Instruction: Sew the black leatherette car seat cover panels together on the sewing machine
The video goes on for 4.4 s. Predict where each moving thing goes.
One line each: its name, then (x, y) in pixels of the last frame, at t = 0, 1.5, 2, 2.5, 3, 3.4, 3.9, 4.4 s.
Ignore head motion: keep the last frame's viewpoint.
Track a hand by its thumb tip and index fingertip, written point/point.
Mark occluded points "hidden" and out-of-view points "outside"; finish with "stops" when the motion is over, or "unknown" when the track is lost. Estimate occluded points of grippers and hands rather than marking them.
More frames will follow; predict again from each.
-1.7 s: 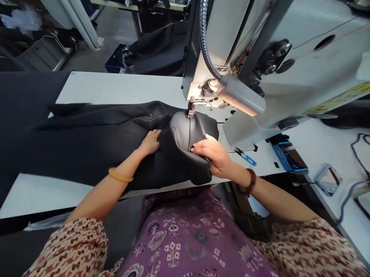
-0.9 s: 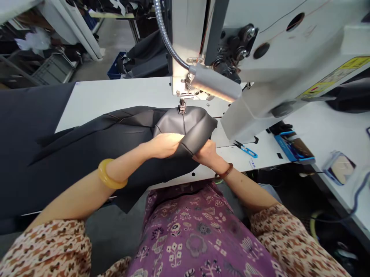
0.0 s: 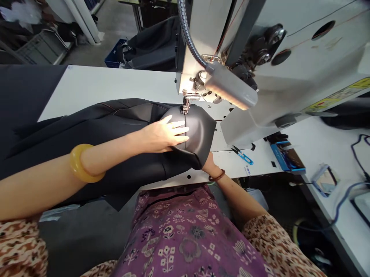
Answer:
black leatherette car seat cover: (127, 158) (127, 152) (124, 145) (117, 142) (119, 142) (121, 152) (133, 145) (122, 144)
left hand: (177, 149)/(186, 141) (168, 135)/(178, 135) (172, 130)/(172, 108) (169, 132)/(172, 123) (184, 133)/(180, 133) (179, 139)/(182, 127) (175, 123)/(179, 126) unknown
right hand: (197, 159)/(200, 163) (201, 125)/(192, 131) (192, 119)/(187, 125) (181, 147)/(183, 140) (184, 143)/(185, 127) (184, 132)/(192, 130) (184, 131)/(191, 133) (182, 127)/(186, 126)

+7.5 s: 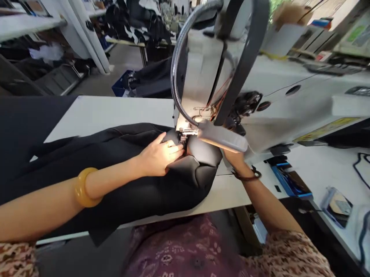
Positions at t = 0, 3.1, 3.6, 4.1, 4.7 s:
black leatherette car seat cover: (127, 189) (141, 200) (140, 201) (128, 201) (135, 194)
right hand: (217, 141)/(213, 141) (197, 162)/(189, 162) (200, 161)/(199, 161) (222, 148)/(214, 141) (189, 168)/(188, 164)

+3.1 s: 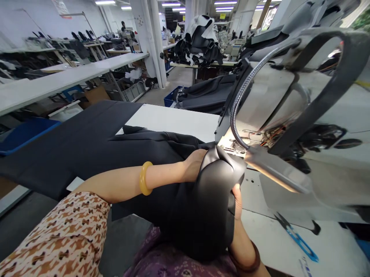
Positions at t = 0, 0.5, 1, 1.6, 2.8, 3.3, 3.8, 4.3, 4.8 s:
black leatherette car seat cover: (171, 196) (168, 197) (162, 192) (168, 188) (166, 194) (158, 203) (168, 199) (173, 199) (171, 204)
right hand: (232, 182)/(222, 178) (236, 182)/(233, 181) (270, 177)/(259, 165) (222, 185)/(221, 180) (225, 172)/(219, 164) (225, 176)/(220, 165) (225, 173)/(221, 165) (232, 171)/(223, 163) (236, 168)/(223, 161)

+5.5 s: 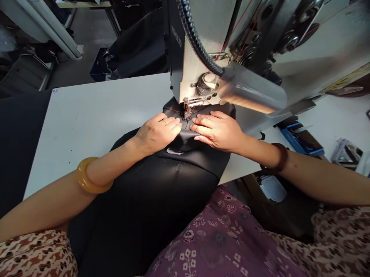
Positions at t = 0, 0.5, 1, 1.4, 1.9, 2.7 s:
black leatherette car seat cover: (153, 189) (161, 185) (164, 187) (165, 188) (159, 189) (165, 186)
left hand: (176, 128)/(181, 127) (176, 129)/(181, 125) (179, 130)/(181, 124) (180, 130)/(181, 122) (181, 130)/(183, 128) (185, 128)/(184, 125)
right hand: (195, 137)/(191, 128) (196, 135)/(191, 126) (197, 131)/(190, 124) (198, 128)/(190, 123) (200, 133)/(194, 130) (198, 124)/(194, 127)

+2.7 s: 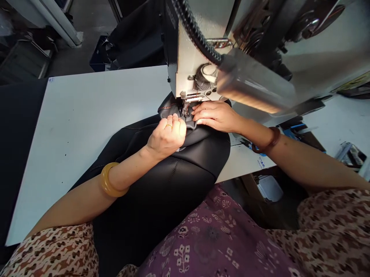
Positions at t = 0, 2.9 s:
black leatherette car seat cover: (159, 183) (170, 180)
left hand: (182, 125)/(182, 121) (153, 210)/(145, 223)
right hand: (197, 121)/(192, 123) (185, 244)/(182, 241)

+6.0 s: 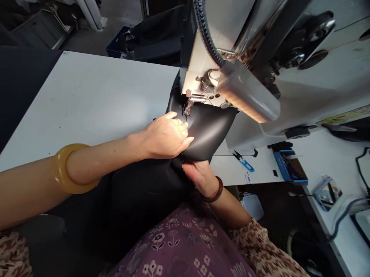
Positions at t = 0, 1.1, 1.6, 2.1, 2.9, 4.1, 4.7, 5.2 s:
black leatherette car seat cover: (156, 181) (152, 178) (147, 177) (141, 180) (130, 188) (121, 183) (121, 182) (120, 178)
left hand: (190, 138)/(182, 135) (188, 137)/(184, 131) (182, 132)/(182, 131) (181, 134)/(180, 130) (186, 153)/(174, 139) (183, 139)/(180, 122) stops

